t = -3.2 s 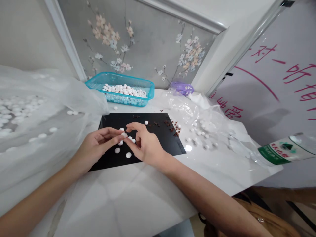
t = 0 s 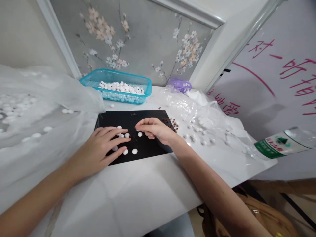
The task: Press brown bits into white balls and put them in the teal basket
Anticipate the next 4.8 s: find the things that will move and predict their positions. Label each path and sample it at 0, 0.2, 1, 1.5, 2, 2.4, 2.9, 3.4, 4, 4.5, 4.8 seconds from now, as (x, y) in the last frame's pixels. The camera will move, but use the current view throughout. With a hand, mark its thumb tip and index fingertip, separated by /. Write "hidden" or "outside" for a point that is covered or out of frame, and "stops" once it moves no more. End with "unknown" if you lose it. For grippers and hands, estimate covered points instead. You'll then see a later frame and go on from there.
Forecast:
white ball: (125, 151) (125, 150) (124, 148) (124, 147) (124, 145) (124, 144) (124, 145) (124, 145) (123, 145) (130, 141) hidden
small brown bit: (136, 128) (136, 128) (136, 129) (124, 144) (124, 143) (124, 142) hidden hidden hidden hidden hidden
left hand: (125, 150)/(131, 142) (124, 148)/(127, 143) (123, 151)/(125, 144) (124, 150)/(126, 146) (125, 148)/(124, 145) (125, 148)/(122, 143) (125, 146)/(122, 146) (126, 146)/(122, 146) (125, 146)/(121, 145) (122, 144)/(125, 139) (131, 157)/(138, 151)
right hand: (135, 128)/(137, 129) (136, 127)/(137, 128) (137, 128)/(138, 129) (123, 146)/(123, 148) (123, 146)/(125, 146) (124, 143)/(124, 145) (123, 143)/(125, 145) (123, 147)/(130, 137) (121, 145)/(131, 139) (160, 121)/(157, 119) (159, 125)/(155, 123)

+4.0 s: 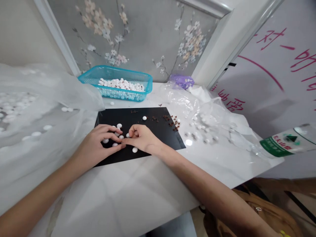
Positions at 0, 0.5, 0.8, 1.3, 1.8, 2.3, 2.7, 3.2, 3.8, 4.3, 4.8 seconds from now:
white ball: (123, 144) (130, 139) hidden hidden hidden hidden hidden hidden hidden hidden hidden
white ball: (135, 149) (135, 149) (135, 149) (129, 141) (125, 145) (123, 142) stops
small brown bit: hidden (156, 118) (155, 119) (148, 117) (125, 136) (122, 139) hidden hidden hidden hidden hidden
left hand: (125, 144)/(121, 144) (122, 142)/(125, 137) (131, 155)/(138, 149) (127, 145)/(128, 142) (124, 147)/(120, 146) (122, 145)/(117, 146) (122, 145)/(117, 147) (123, 145)/(118, 147) (124, 145)/(118, 147) (122, 146)/(118, 147) (124, 142)/(122, 141)
right hand: (121, 143)/(131, 137) (161, 118)/(158, 116) (160, 122)/(155, 121) (149, 119)/(148, 118) (128, 135)/(126, 136) (126, 138)/(122, 138) (125, 138)/(123, 137) (125, 141)/(122, 141) (129, 146)/(126, 148) (124, 147)/(122, 147) (139, 128)/(131, 124)

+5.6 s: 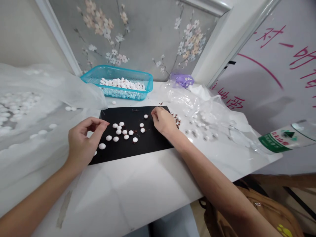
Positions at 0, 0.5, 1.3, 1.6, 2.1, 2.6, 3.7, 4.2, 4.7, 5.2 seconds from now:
white ball: hidden hidden hidden hidden (114, 142) (107, 147) (125, 132) (126, 133) hidden hidden
left hand: (105, 124)/(106, 127) (107, 124)/(108, 127) (103, 129)/(89, 133) (115, 135)/(98, 145) (115, 131)/(109, 142) (107, 139)/(109, 137) (126, 136)/(123, 136) (125, 138)/(122, 136) (130, 149)/(129, 146) (130, 147)/(127, 145)
right hand: (155, 115)/(151, 115) (146, 117)/(145, 117) (140, 119)/(140, 119) (155, 109)/(154, 109) (156, 117)/(153, 117) (150, 112)/(147, 113) (130, 123)/(131, 126) (151, 110)/(151, 110) (160, 113)/(156, 112) (159, 114)/(154, 111)

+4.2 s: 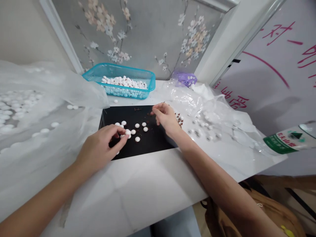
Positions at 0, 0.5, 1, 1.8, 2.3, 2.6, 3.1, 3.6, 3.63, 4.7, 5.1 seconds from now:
white ball: (137, 139) (135, 144) (133, 141) (129, 139) (130, 138) (128, 136) (128, 135) (130, 134) stops
small brown bit: hidden hidden hidden (136, 121) (132, 128) (131, 128) (136, 128) (135, 130) (135, 130) (135, 130) hidden
left hand: (127, 137)/(124, 135) (132, 149)/(131, 146) (132, 146)/(129, 144) (129, 143)/(126, 142) (129, 140)/(126, 141) (128, 139)/(124, 139) (127, 139)/(123, 138) (128, 138)/(124, 137) (128, 137)/(124, 136) (129, 137)/(125, 136) (131, 137)/(125, 137)
right hand: (153, 109)/(154, 109) (162, 111)/(158, 110) (161, 113)/(156, 110) (139, 120)/(135, 122) (136, 131)/(130, 131) (136, 131)/(128, 132) (139, 130)/(131, 126) (137, 134)/(134, 126) (137, 133)/(134, 126) (138, 135)/(132, 128) (134, 139)/(130, 126)

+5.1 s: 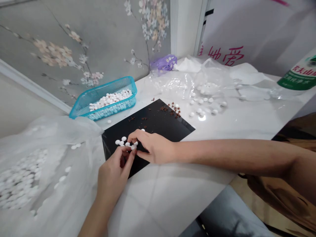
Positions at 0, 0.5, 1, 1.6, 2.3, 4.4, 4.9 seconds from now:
white ball: hidden (130, 172) (130, 172) (128, 162) (126, 152) (137, 157) (137, 156)
left hand: (135, 152)/(131, 153) (135, 152)/(132, 152) (132, 152)/(130, 151) (147, 168)/(139, 182) (132, 155)/(126, 169) (134, 156)/(135, 159) (135, 156)/(135, 158)
right hand: (138, 153)/(128, 143) (137, 152)/(127, 145) (139, 149)/(131, 143) (137, 146)/(132, 138) (138, 146)/(134, 140) unknown

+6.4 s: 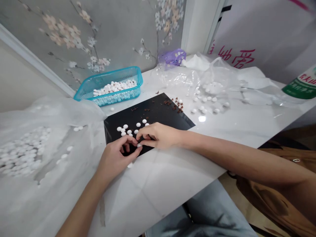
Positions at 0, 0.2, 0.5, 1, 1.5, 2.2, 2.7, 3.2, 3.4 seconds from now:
white ball: (140, 145) (140, 145) (137, 141) (131, 136) (131, 137) (127, 134) (137, 138) stops
white ball: (130, 165) (130, 165) (130, 165) (135, 159) (136, 151) stops
left hand: (139, 148)/(136, 146) (139, 148)/(135, 145) (136, 144)/(134, 142) (131, 138)/(127, 138) (130, 140)/(126, 136) (128, 135)/(124, 134) (137, 142)/(135, 137) stops
right hand: (143, 144)/(139, 144) (143, 142)/(139, 144) (141, 140)/(142, 141) (135, 164)/(133, 160) (137, 152)/(140, 148) (140, 142)/(141, 142) (143, 139)/(145, 140) (141, 141)/(140, 142) (143, 139)/(141, 142)

